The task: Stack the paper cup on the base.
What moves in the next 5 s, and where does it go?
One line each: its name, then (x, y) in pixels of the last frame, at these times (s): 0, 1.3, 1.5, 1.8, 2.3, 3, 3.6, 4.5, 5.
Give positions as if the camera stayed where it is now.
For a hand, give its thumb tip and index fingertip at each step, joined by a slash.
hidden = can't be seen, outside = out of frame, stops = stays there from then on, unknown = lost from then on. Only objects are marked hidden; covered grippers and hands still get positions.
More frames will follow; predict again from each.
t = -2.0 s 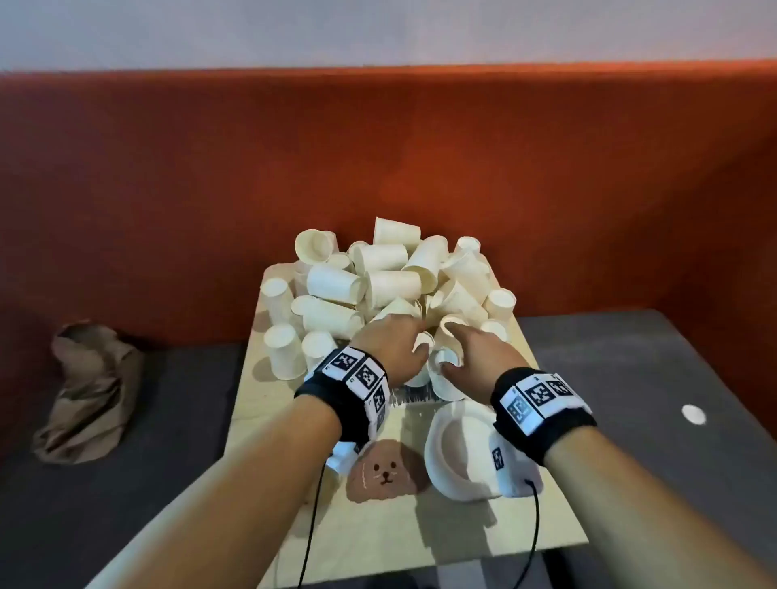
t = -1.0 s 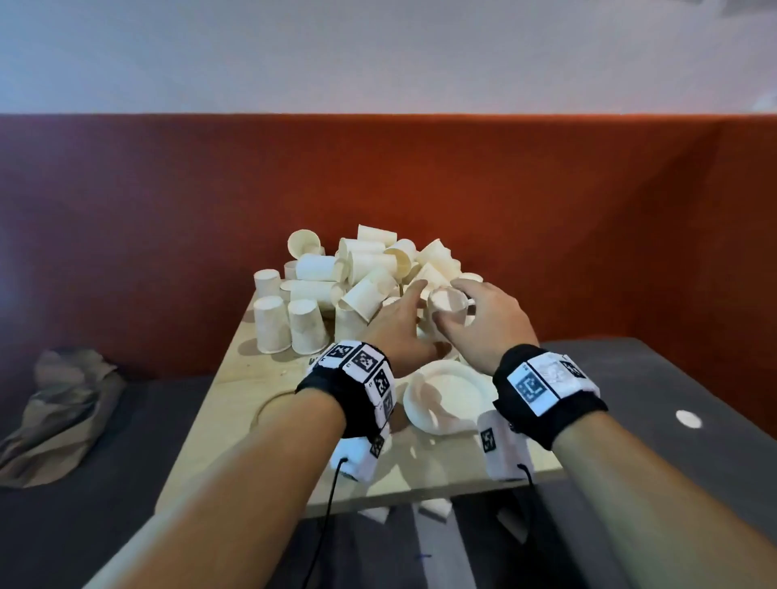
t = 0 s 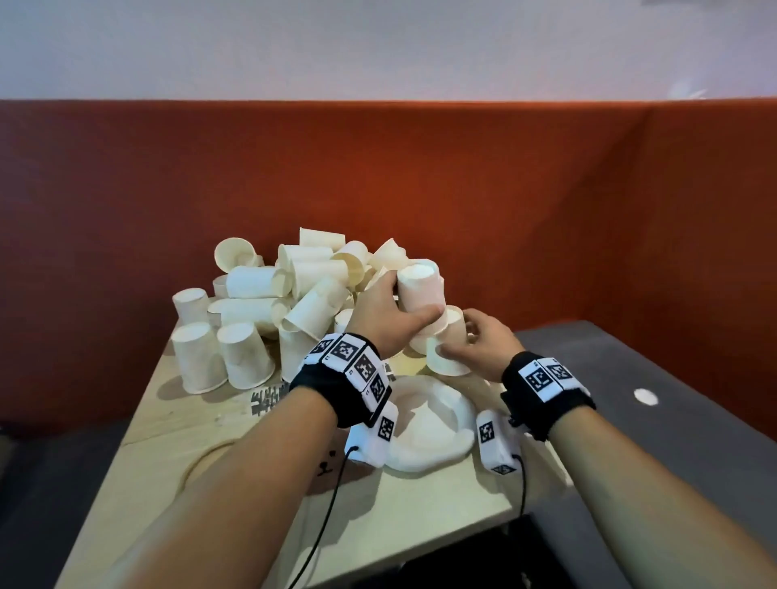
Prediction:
white paper cup: (421, 295) (412, 311) (420, 343) (428, 357) (416, 387) (417, 399) stops
white paper cup: (448, 341) (421, 357) hidden hidden hidden hidden hidden hidden hidden
stained white paper cup: (318, 307) (318, 307) (318, 307) (318, 307) (318, 307) (318, 307) (318, 307) (326, 283) (329, 261)
white paper cup: (296, 350) (296, 350) (296, 350) (296, 350) (296, 350) (296, 350) (295, 358) (299, 335) (305, 323)
left hand: (441, 308)/(417, 282) (437, 322)/(406, 292) (443, 356)/(413, 318) (446, 376)/(421, 338) (422, 379)/(419, 357) (401, 361)/(386, 326) (308, 335)/(284, 307) (312, 315)/(280, 269) (331, 315)/(283, 230)
right hand: (439, 352)/(446, 327) (420, 379)/(430, 280) (420, 382)/(426, 289) (424, 383)/(419, 322) (417, 387)/(416, 358) (417, 367)/(416, 342) (331, 300)/(338, 269) (339, 254)/(343, 251) (343, 233)/(341, 227)

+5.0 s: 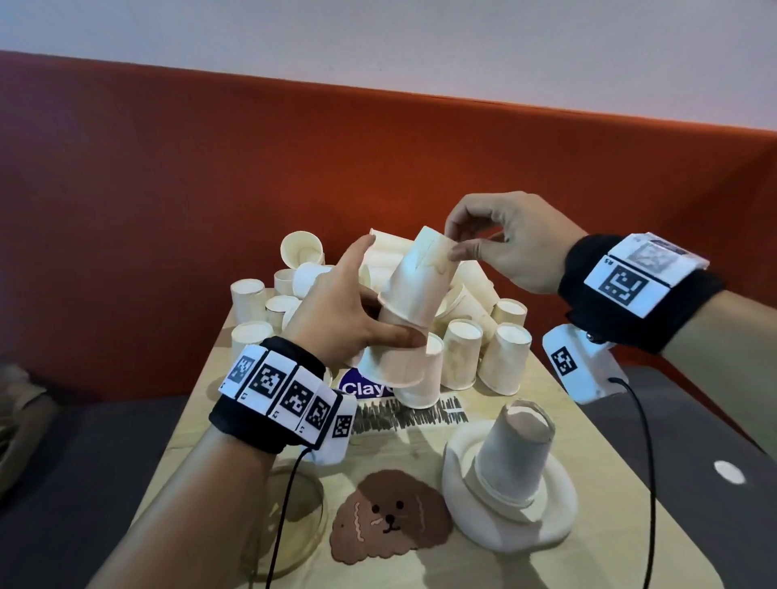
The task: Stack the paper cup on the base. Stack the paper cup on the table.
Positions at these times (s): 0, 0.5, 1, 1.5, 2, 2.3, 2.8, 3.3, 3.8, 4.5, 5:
stained white paper cup: (420, 277) (434, 258) (426, 294) (413, 291) (399, 428) (396, 472) stops
white paper cup: (395, 351) (415, 335) (408, 346) (405, 354) hidden hidden hidden hidden hidden hidden hidden
white paper cup: (422, 376) (422, 376) (422, 376) (422, 376) (422, 376) (422, 376) (422, 376) (419, 370) (400, 366) (405, 370) (395, 316)
white paper cup: (251, 336) (251, 336) (251, 336) (251, 336) (251, 336) (251, 336) (251, 336) (251, 336) (255, 361) (283, 365) (270, 365)
left hand: (426, 346)/(376, 235) (421, 375)/(386, 229) (416, 360)/(396, 223) (417, 358)/(400, 223) (348, 432)/(383, 337) (355, 431)/(371, 349) (372, 392)/(372, 333) (361, 375)/(359, 336) (248, 367)/(220, 318) (280, 393)/(274, 343) (278, 384)/(265, 346)
right hand: (451, 250)/(451, 242) (462, 225)/(460, 222) (452, 261)/(452, 255) (418, 275)/(431, 247) (399, 441)/(381, 381) (391, 491)/(379, 432) (407, 367)/(413, 348) (428, 365)/(412, 333) (400, 362)/(396, 327) (398, 366)/(396, 332) (386, 298)/(384, 277)

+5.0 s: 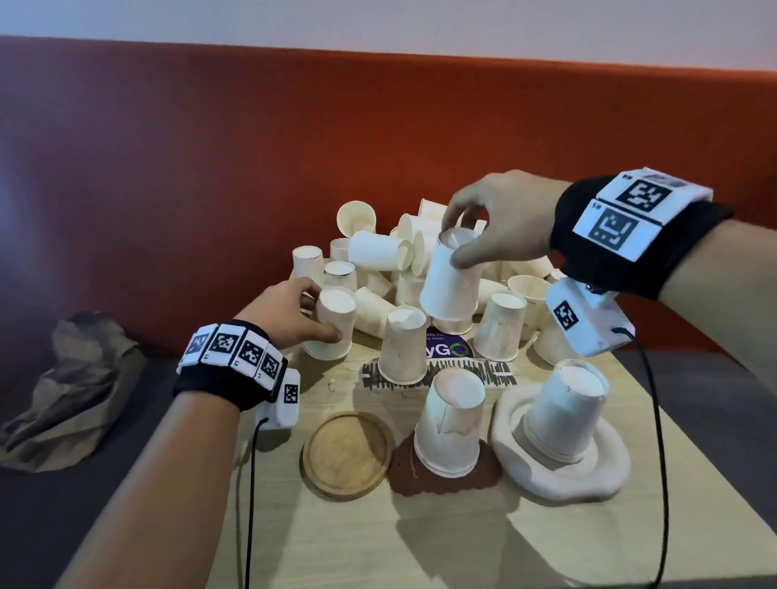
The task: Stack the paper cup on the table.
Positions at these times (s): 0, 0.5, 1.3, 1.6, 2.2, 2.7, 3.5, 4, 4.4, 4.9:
white paper cup: (452, 276) (406, 221) (384, 267) (366, 372) (344, 421) (354, 427) stops
white paper cup: (330, 323) (359, 282) (368, 317) hidden hidden hidden hidden hidden hidden hidden
white paper cup: (403, 344) (403, 344) (403, 344) (403, 344) (399, 345) (397, 346) (372, 285) (380, 294) (381, 296) (380, 302)
white paper cup: (499, 325) (499, 325) (499, 325) (499, 325) (499, 325) (499, 325) (499, 325) (498, 326) (487, 323) (421, 250)
left hand: (340, 338)/(327, 304) (384, 298)/(362, 232) (364, 331)/(373, 240) (305, 353)/(347, 291) (341, 351)/(357, 344) (373, 351)/(370, 309) (391, 327)/(379, 288) (396, 333)/(381, 292) (396, 336)/(380, 297) (399, 337)/(385, 300)
right hand: (445, 255)/(442, 237) (428, 198)/(428, 181) (391, 250)/(391, 225) (356, 363)/(350, 325) (326, 426)/(326, 374) (406, 325)/(406, 297) (407, 291)/(398, 250) (513, 325)/(491, 282) (493, 325)/(490, 295) (442, 253)/(432, 219)

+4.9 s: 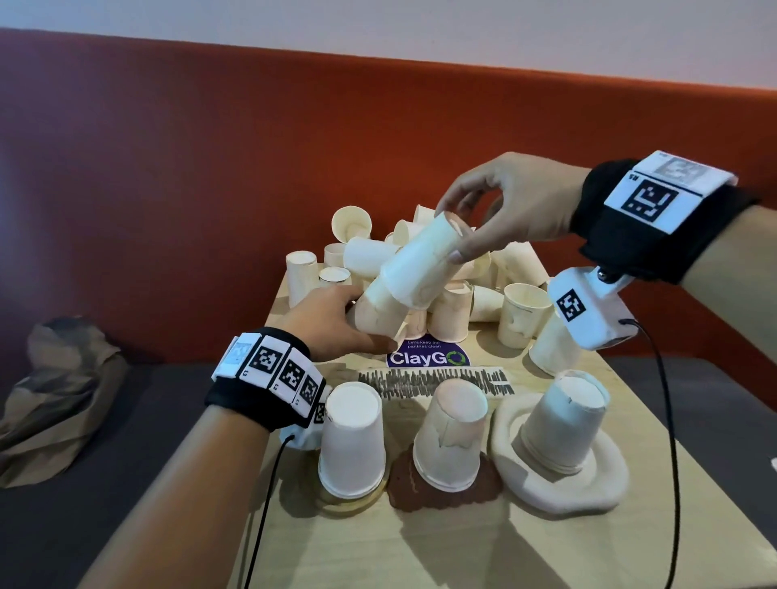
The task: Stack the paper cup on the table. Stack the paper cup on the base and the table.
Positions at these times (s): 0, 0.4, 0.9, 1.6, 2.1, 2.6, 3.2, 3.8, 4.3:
white paper cup: (380, 312) (384, 324) (363, 318) hidden hidden hidden hidden hidden hidden
white paper cup: (424, 260) (406, 284) (383, 277) (572, 307) (621, 350) (576, 417) (569, 420) stops
white paper cup: (554, 346) (554, 346) (554, 346) (554, 346) hidden hidden (583, 338) (576, 285) (480, 269)
left hand: (398, 347)/(383, 308) (377, 340)/(376, 251) (366, 332)/(360, 247) (463, 295)/(472, 257) (605, 328)/(600, 298) (570, 392)/(565, 378) (538, 317)/(526, 306) (544, 327)/(517, 288) (486, 306)/(463, 278)
right hand: (445, 263)/(434, 228) (425, 280)/(414, 245) (395, 275)/(383, 237) (576, 287)/(544, 249) (619, 340)/(594, 296) (577, 411)/(565, 363) (577, 319)/(583, 299) (552, 279)/(564, 258) (530, 310)/(522, 283)

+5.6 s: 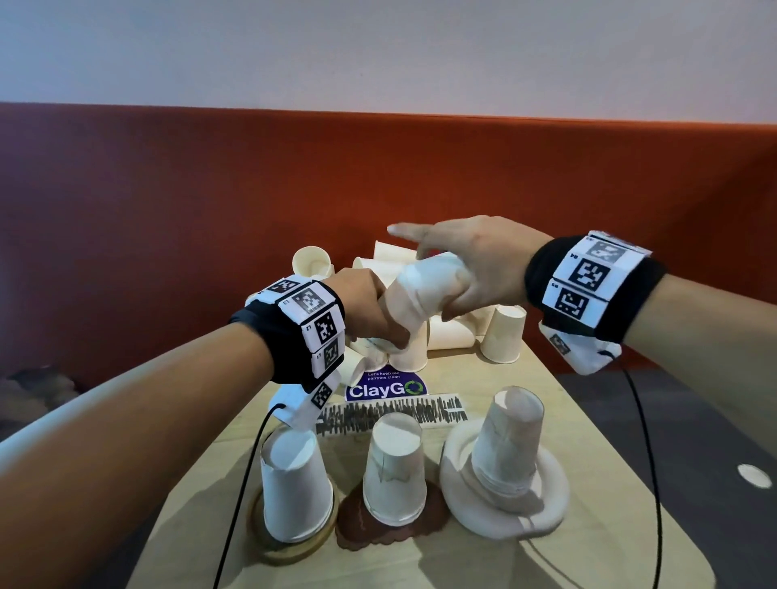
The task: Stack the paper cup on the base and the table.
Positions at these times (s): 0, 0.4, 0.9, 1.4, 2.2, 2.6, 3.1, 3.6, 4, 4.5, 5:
white paper cup: (396, 316) (403, 321) (387, 331) (387, 440) hidden hidden hidden hidden hidden hidden hidden
white paper cup: (432, 284) (415, 269) (403, 283) (394, 369) (395, 452) (398, 461) stops
white paper cup: (333, 296) (333, 296) (333, 296) (333, 296) (333, 296) (333, 296) (336, 290) (345, 291) (343, 275) (315, 283) (265, 320)
white paper cup: (388, 300) (388, 300) (388, 300) (388, 300) (388, 300) (388, 300) (392, 293) (391, 295) (390, 281) (379, 279) (344, 286)
left hand: (408, 344)/(387, 325) (398, 336)/(377, 257) (349, 327)/(360, 245) (338, 362)/(357, 337) (330, 354)/(341, 325) (314, 303)/(317, 291) (310, 297)/(327, 274) (326, 309)/(344, 288) (341, 297)/(345, 276) (344, 317)/(342, 272) (317, 347)/(292, 230)
right hand: (440, 313)/(392, 226) (401, 286)/(396, 229) (388, 300)/(382, 248) (384, 401)/(359, 339) (385, 492)/(363, 419) (375, 329)/(398, 315) (411, 305)/(403, 269) (401, 308)/(390, 276) (401, 296)/(391, 259) (394, 306)/(384, 255) (361, 295)/(353, 254)

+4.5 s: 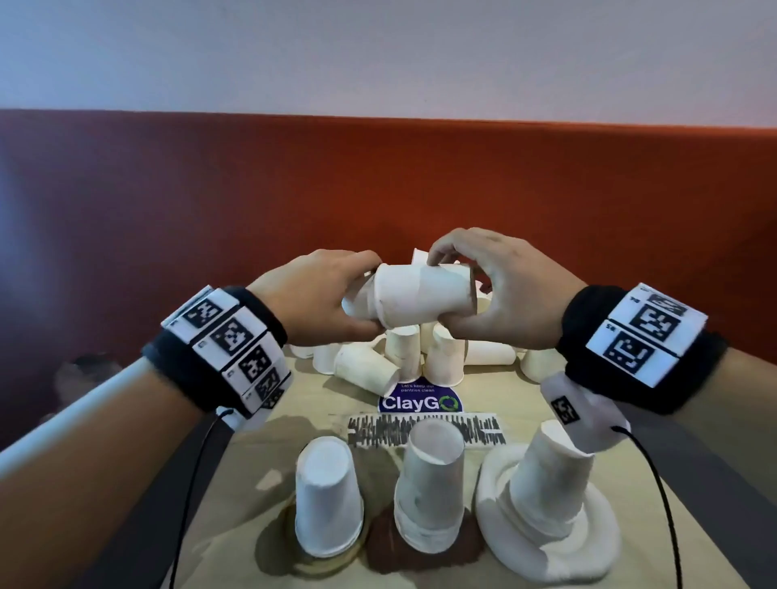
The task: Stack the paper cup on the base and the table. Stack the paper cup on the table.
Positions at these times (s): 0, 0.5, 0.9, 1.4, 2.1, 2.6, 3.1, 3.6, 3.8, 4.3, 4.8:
white paper cup: (361, 298) (309, 336) (325, 336) (309, 350) (255, 532) hidden hidden hidden hidden hidden hidden
white paper cup: (424, 294) (387, 300) (390, 294) (366, 302) (321, 406) (326, 456) (328, 481) stops
white paper cup: (367, 368) (367, 368) (367, 368) (367, 368) (367, 368) (367, 368) (367, 368) (367, 368) (367, 368) (372, 373) (348, 326)
white paper cup: (403, 352) (403, 352) (403, 352) (403, 352) (403, 352) (403, 352) (403, 352) (403, 352) (403, 352) (404, 356) (428, 290)
left hand: (386, 331)/(386, 284) (359, 362)/(339, 240) (350, 373)/(329, 214) (364, 380)/(328, 206) (294, 483)/(325, 408) (300, 495)/(321, 447) (296, 438)/(306, 400) (336, 348)/(342, 326) (332, 360)/(360, 321) (348, 389)/(365, 350) (337, 361)/(331, 318)
right hand: (440, 324)/(431, 270) (406, 312)/(400, 268) (403, 303)/(394, 262) (375, 305)/(386, 256) (284, 425)/(302, 375) (274, 478)/(313, 425) (312, 437)/(337, 408) (416, 334)/(421, 320) (414, 344)/(406, 312) (408, 353)/(390, 325) (448, 296)/(444, 261)

